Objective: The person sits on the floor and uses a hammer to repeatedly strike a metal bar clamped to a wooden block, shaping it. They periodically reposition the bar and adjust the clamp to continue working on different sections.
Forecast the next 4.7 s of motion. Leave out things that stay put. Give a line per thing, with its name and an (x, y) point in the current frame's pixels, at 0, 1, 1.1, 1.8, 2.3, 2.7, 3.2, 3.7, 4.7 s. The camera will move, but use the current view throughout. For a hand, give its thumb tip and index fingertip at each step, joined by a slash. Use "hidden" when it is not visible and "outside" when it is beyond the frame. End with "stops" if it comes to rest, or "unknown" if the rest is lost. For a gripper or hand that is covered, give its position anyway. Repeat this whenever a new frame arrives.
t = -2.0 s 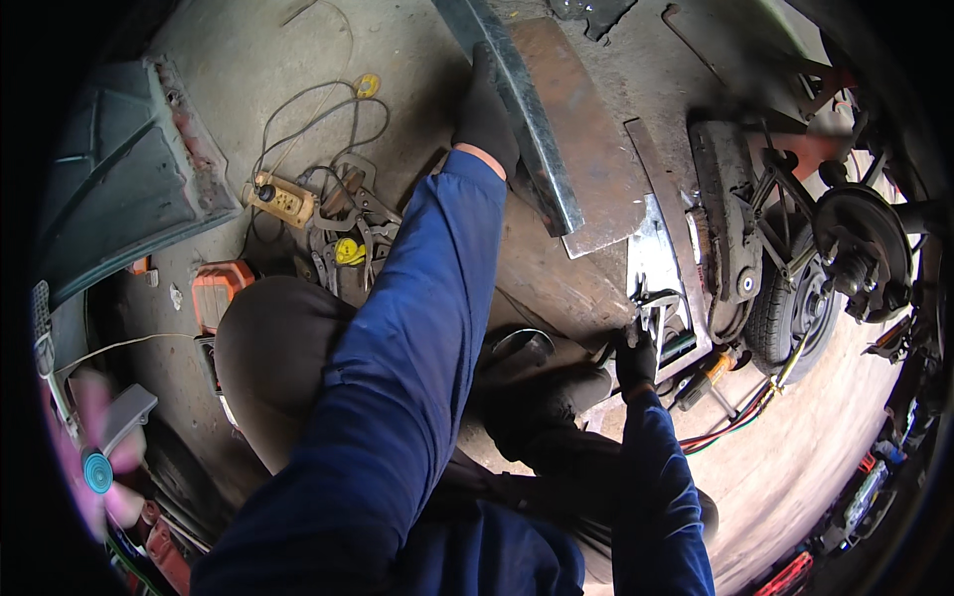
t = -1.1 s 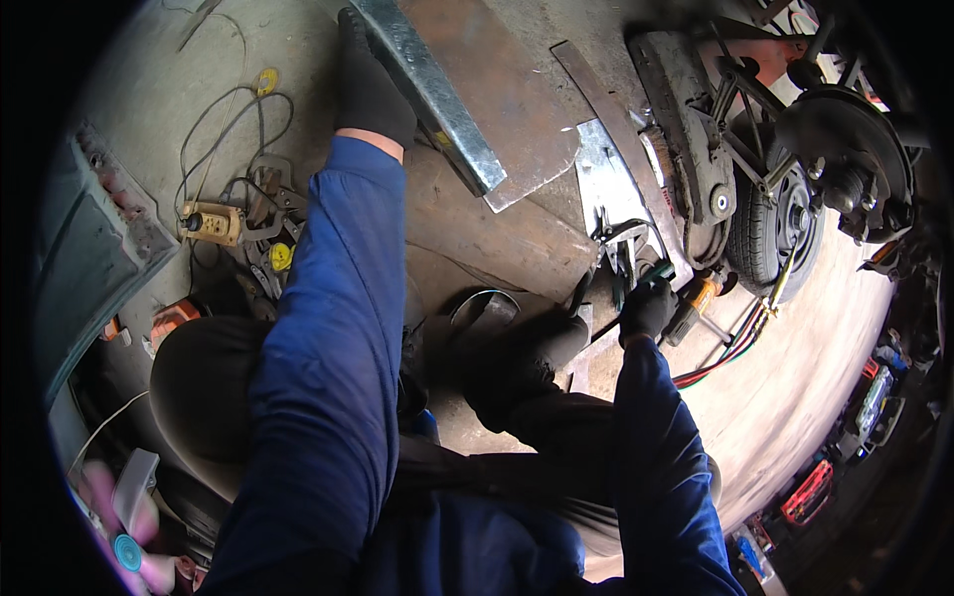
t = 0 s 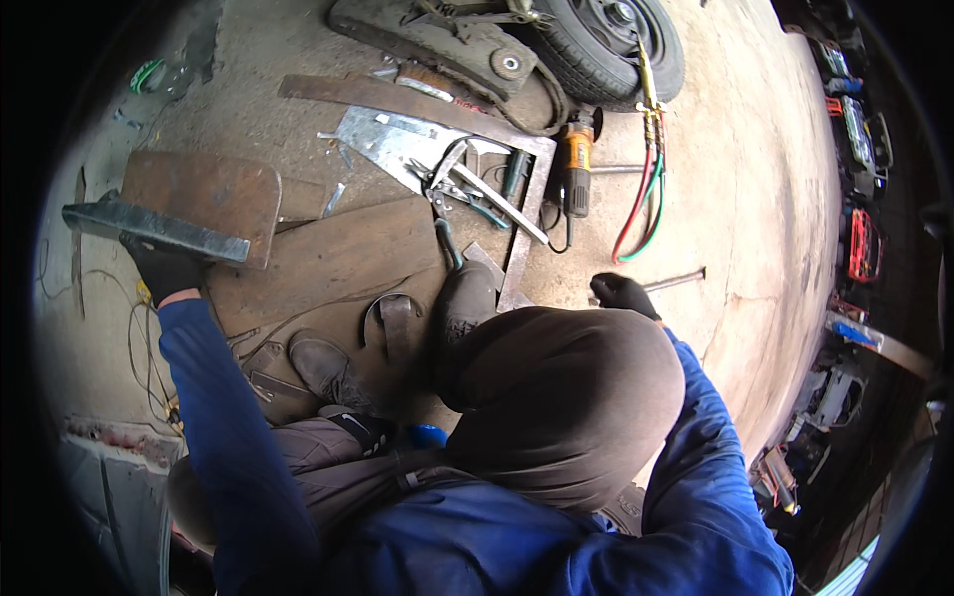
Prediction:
tapered galvanized sheet metal panel: (149, 226) (132, 260) (139, 258) (141, 186) (156, 157) (148, 175) (151, 202) (148, 177) (141, 173)
long steel chisel bar: (656, 285) (679, 288) stops
left hand: (148, 217)/(137, 204) (126, 263)/(135, 240) (129, 263)/(143, 233) (146, 201)/(164, 195) (195, 161)/(211, 160) (171, 198)/(158, 216) (163, 235)/(165, 224) (175, 230)/(162, 203) (197, 153)/(173, 142)
right hand: (594, 283)/(593, 283) (505, 318)/(520, 288) (504, 303)/(509, 286) (531, 325)/(537, 319) (278, 146)/(286, 132) (265, 168)/(264, 160) (227, 215)/(234, 197) (216, 179)/(221, 174) (408, 218)/(409, 228)

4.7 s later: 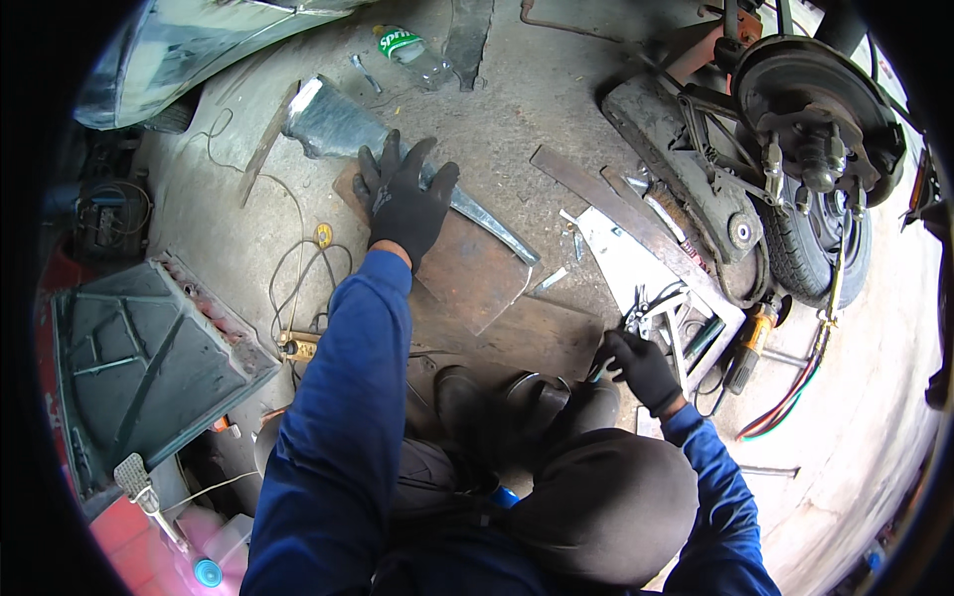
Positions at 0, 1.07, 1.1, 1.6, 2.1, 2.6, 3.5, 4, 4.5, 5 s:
tapered galvanized sheet metal panel: (385, 150) (368, 145) (368, 145) (385, 134) (394, 121) (403, 114) (388, 137) (386, 137) (386, 148) (376, 149)
locking C-clamp pliers: (347, 337) (347, 337) (347, 337) (347, 337) (347, 337) (347, 337) (347, 337) (347, 337) (303, 353) (449, 338)
left hand: (453, 172)/(428, 142) (468, 171)/(375, 168) (468, 170)/(376, 167) (342, 143)/(359, 125) (357, 365)/(368, 356) (459, 420)/(459, 419) (415, 363)/(401, 369) (402, 351)/(406, 338) (343, 398)/(347, 382) (412, 345)/(419, 337)
right hand: (610, 336)/(602, 339) (523, 254)/(522, 205) (514, 249)/(512, 202) (522, 226)/(512, 196) (545, 220)/(550, 233) (554, 221)/(535, 182) (520, 231)/(516, 200) (525, 231)/(509, 192) (499, 216)/(512, 213) (483, 207)/(510, 214)

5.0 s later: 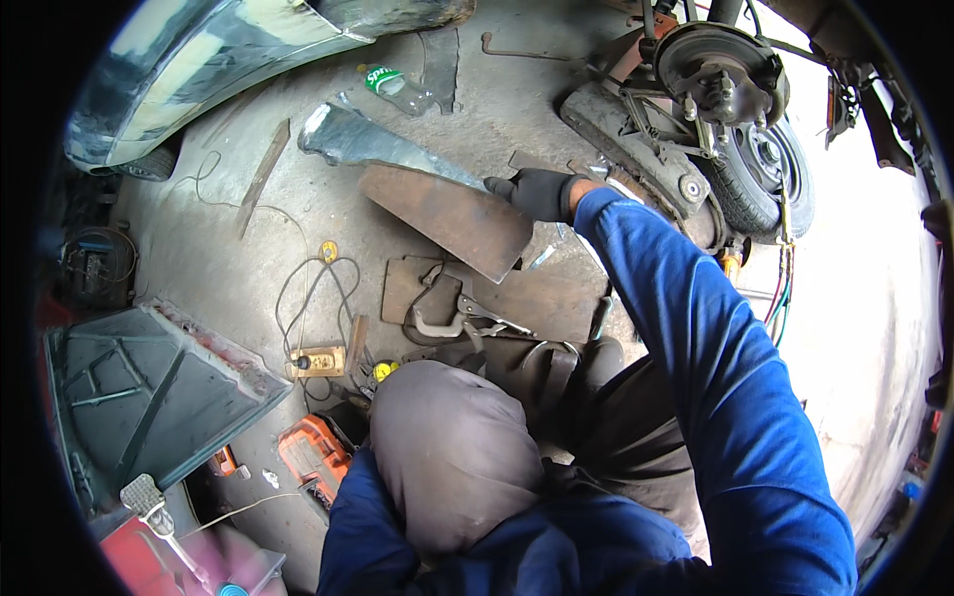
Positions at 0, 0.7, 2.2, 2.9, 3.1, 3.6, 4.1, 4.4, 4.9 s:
locking C-clamp pliers: (459, 316) (459, 316) (473, 320) (547, 384) (545, 332) (595, 314) (714, 238) (619, 264) (556, 241)
thin dark wire: hidden hidden hidden (454, 359) (451, 337) (475, 343) (470, 311) (479, 322) (479, 322)
left hand: (426, 335)/(431, 329) (476, 198)/(478, 177) stops
right hand: (488, 186)/(504, 197) (578, 202)/(574, 223) (504, 345)/(510, 336) (615, 413)/(620, 405) (609, 353)/(606, 341) (642, 346)/(634, 321) (668, 275)/(661, 264) (612, 338)/(604, 307) (576, 314)/(567, 289)

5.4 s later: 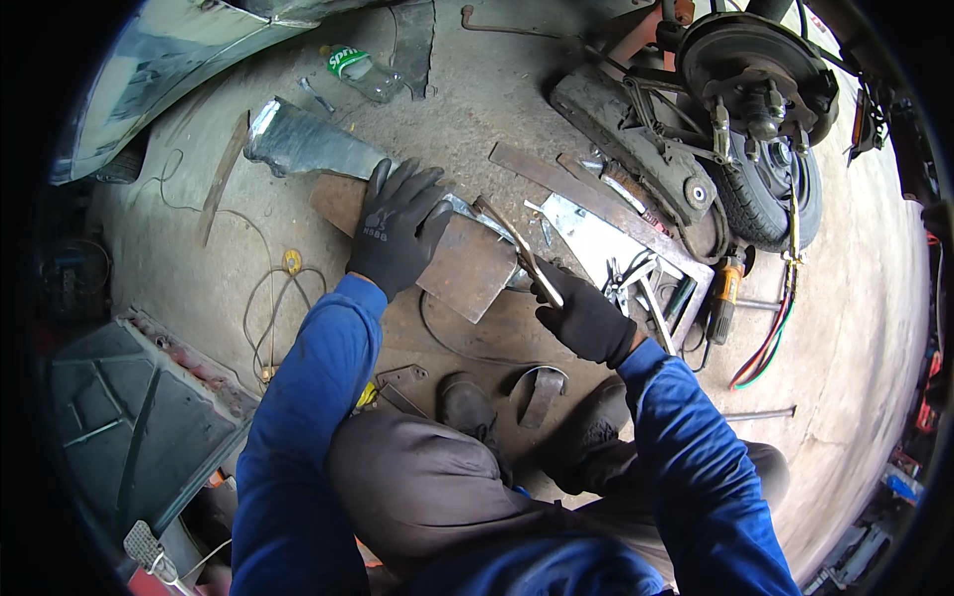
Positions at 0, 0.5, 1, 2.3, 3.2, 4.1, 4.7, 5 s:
locking C-clamp pliers: (525, 256) (520, 244) (512, 247) (538, 271) (559, 281) (513, 265) (505, 263) (542, 288)
right hand: (543, 314)/(532, 275) (558, 298)/(547, 273) (549, 299)/(523, 252) (556, 341)/(540, 312) (609, 341)/(577, 280) (562, 322)/(535, 262) (545, 321)/(524, 258) (584, 348)/(556, 295)

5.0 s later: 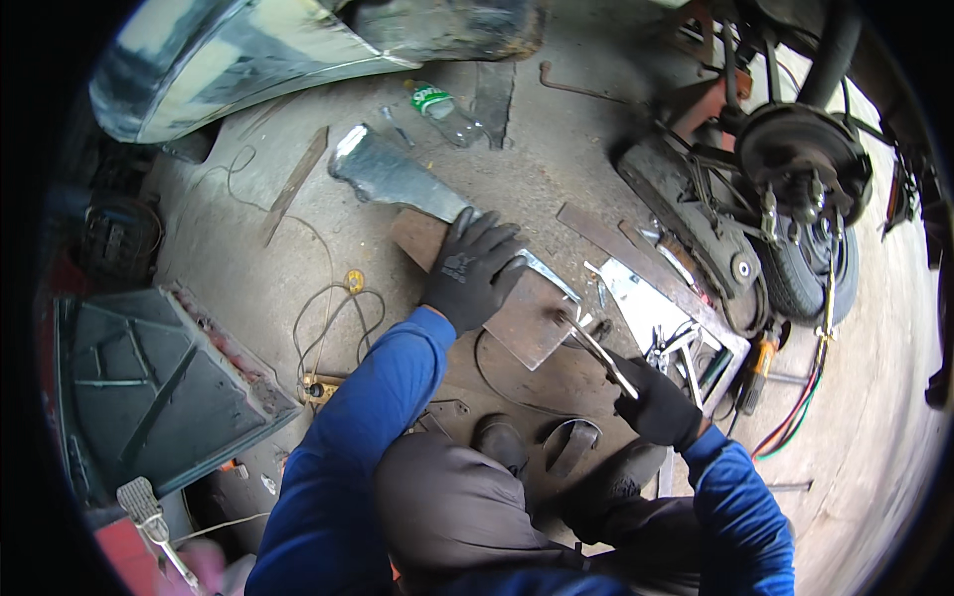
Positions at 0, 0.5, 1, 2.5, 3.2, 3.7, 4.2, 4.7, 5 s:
tapered galvanized sheet metal panel: (432, 195) (427, 191) (431, 187) (417, 189) (417, 189) (417, 188) (417, 190) (425, 190) (419, 236)
locking C-clamp pliers: (593, 346) (625, 416) (557, 226) (244, 361) (370, 274) (386, 227) (399, 208) (382, 214) (395, 271)
rusty steel beam anvil block: (502, 302) (502, 302) (502, 302) (502, 302) (502, 302) (502, 302) (502, 302) (458, 262) (487, 294)
left hand: (518, 263)/(522, 239) (523, 252)/(525, 230) (493, 232)/(504, 214) (213, 383)/(259, 330) (377, 309)/(377, 306) (372, 267)/(375, 258) (406, 244)/(402, 245) (416, 216)/(415, 243) (431, 274)/(434, 297)
right hand: (623, 405)/(605, 353) (625, 476)/(617, 441) (563, 247)/(542, 247) (494, 271)/(496, 228) (488, 269)/(491, 231) (487, 272)/(489, 234) (459, 306)/(491, 229) (488, 313)/(491, 231) (542, 326)/(515, 253)

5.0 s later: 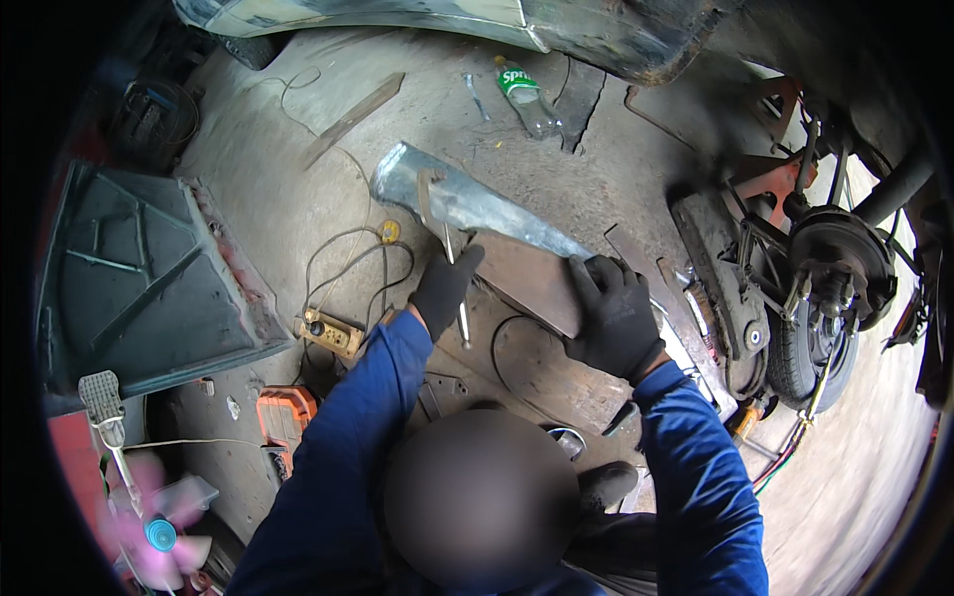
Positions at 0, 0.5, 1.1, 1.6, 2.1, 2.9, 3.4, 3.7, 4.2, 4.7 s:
tapered galvanized sheet metal panel: (487, 210) (490, 251) (497, 249) (498, 249) (500, 245) (516, 265) (520, 258) (521, 258) (521, 251) (518, 248)
locking C-clamp pliers: (444, 235) (480, 294) (480, 286) (470, 276) (478, 272) (459, 278) (456, 270) (458, 272) (464, 271) (472, 272)
rusty steel beam anvil block: (534, 286) (548, 321) (560, 328) stops
left hand: (480, 249)/(474, 272) (478, 329)/(462, 325) (468, 317)/(460, 299) (458, 308)/(448, 304) (465, 301)/(456, 284) (440, 319)/(433, 308) (448, 304)/(425, 310) (450, 306)/(426, 311) (459, 305)/(434, 304) (459, 310)/(429, 290)
right hand: (576, 332)/(575, 256) (602, 375)/(603, 301) (601, 375)/(603, 301) (602, 372)/(604, 299) (603, 370)/(605, 298) (599, 376)/(599, 303) (600, 374)/(600, 297) (600, 373)/(600, 298) (529, 375)/(532, 342) (360, 323)/(360, 333)

